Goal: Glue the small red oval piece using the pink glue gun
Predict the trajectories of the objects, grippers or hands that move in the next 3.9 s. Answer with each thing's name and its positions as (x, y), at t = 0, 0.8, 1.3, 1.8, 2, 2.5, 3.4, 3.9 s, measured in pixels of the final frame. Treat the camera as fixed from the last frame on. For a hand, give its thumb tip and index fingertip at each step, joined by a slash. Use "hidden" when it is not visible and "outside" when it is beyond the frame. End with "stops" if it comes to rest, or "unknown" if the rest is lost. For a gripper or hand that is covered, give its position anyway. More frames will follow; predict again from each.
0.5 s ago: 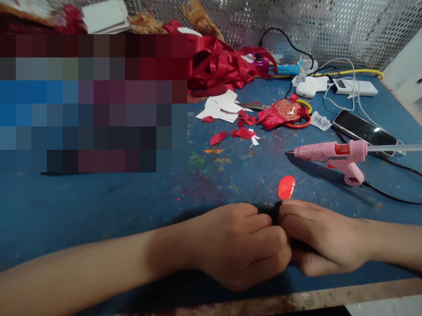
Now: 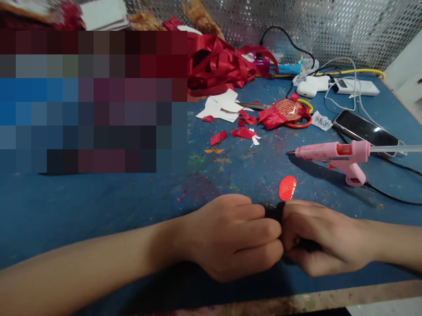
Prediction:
left hand: (274, 245)/(270, 252) (269, 263)/(272, 258) (264, 178)/(261, 184) (264, 188)/(264, 193) (266, 188)/(261, 195) (271, 212)/(261, 204) (269, 232)/(238, 216) (274, 203)/(263, 200)
right hand: (291, 247)/(292, 261) (285, 246)/(284, 255) (279, 261)/(281, 260) (279, 267)/(279, 261) stops

